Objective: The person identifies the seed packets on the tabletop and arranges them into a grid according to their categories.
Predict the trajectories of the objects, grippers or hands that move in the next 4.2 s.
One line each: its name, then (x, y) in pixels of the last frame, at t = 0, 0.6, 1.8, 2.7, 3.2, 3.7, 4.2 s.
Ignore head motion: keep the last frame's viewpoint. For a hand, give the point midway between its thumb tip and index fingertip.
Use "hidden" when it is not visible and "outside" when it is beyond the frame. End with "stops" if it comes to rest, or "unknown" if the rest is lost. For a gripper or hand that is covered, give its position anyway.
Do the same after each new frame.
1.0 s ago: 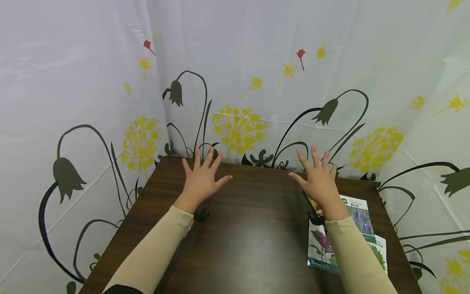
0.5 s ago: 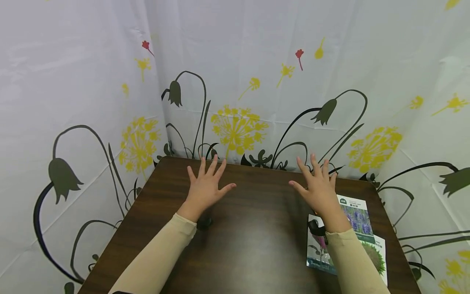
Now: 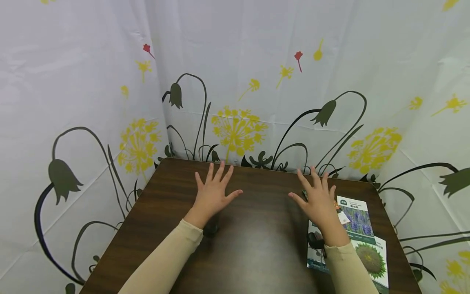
left hand: (229, 178) (243, 191) (276, 205) (295, 216) (308, 232) (313, 235) (314, 239)

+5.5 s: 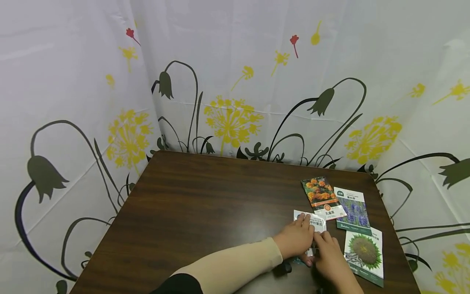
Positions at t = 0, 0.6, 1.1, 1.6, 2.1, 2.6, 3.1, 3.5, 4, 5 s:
white seed packet with purple vegetable picture: (310, 238) (305, 237) (296, 231) (294, 229) (289, 224) (285, 219) (282, 215) (279, 213) (276, 210) (270, 205)
left hand: (300, 242) (298, 240) (291, 234) (286, 230) (283, 225) (280, 220) (277, 217) (275, 214) (272, 211) (267, 206)
right hand: (299, 246) (294, 244) (287, 239) (284, 238) (280, 232) (278, 228) (276, 224) (274, 222) (270, 218) (264, 213)

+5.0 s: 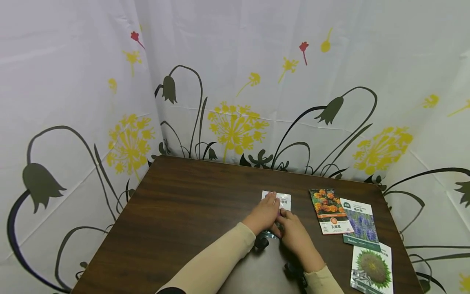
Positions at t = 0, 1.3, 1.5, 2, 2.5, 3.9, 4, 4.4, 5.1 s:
white seed packet with purple vegetable picture: (275, 215) (259, 200) (255, 197) (252, 193) stops
left hand: (271, 216) (254, 201) (250, 197) (246, 194) stops
right hand: (268, 223) (251, 207) (247, 204) (243, 202) (241, 198) (258, 204) (262, 203) (283, 204) (306, 205)

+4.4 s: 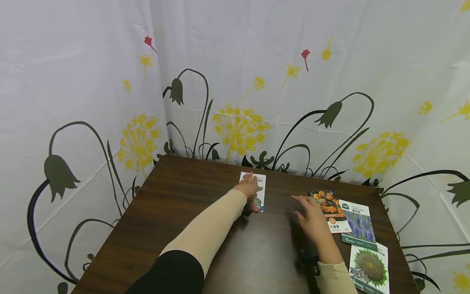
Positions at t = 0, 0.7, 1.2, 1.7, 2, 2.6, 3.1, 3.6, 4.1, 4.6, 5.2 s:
orange marigold seed packet: (329, 212) (329, 212) (329, 211) (328, 210) (327, 210) (324, 209) (316, 208) (311, 206) (307, 204) (300, 201) (295, 199)
right hand: (283, 203) (305, 204) (312, 207) (309, 212) (309, 212) (305, 212) (297, 211) (294, 210) (289, 207) (282, 204) (278, 202)

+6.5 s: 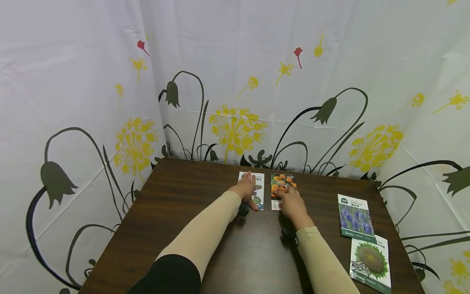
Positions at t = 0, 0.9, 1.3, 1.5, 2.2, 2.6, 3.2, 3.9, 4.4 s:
lavender seed packet: (356, 218) (356, 218) (356, 218) (356, 218) (356, 218) (356, 218) (356, 218) (354, 215) (346, 212)
right hand: (267, 196) (267, 196) (268, 196) (272, 196) (293, 197) (314, 198) (329, 203) (329, 211) (323, 209)

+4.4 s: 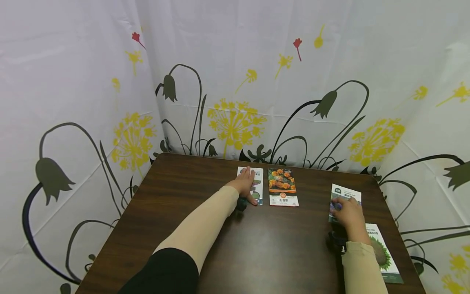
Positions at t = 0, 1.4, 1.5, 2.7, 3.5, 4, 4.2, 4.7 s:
lavender seed packet: (345, 207) (330, 207) (329, 207) (323, 216) (319, 227) (315, 232) (312, 234) (304, 237)
right hand: (322, 204) (306, 205) (305, 206) (303, 213) (299, 224) (294, 229) (292, 231) (284, 234)

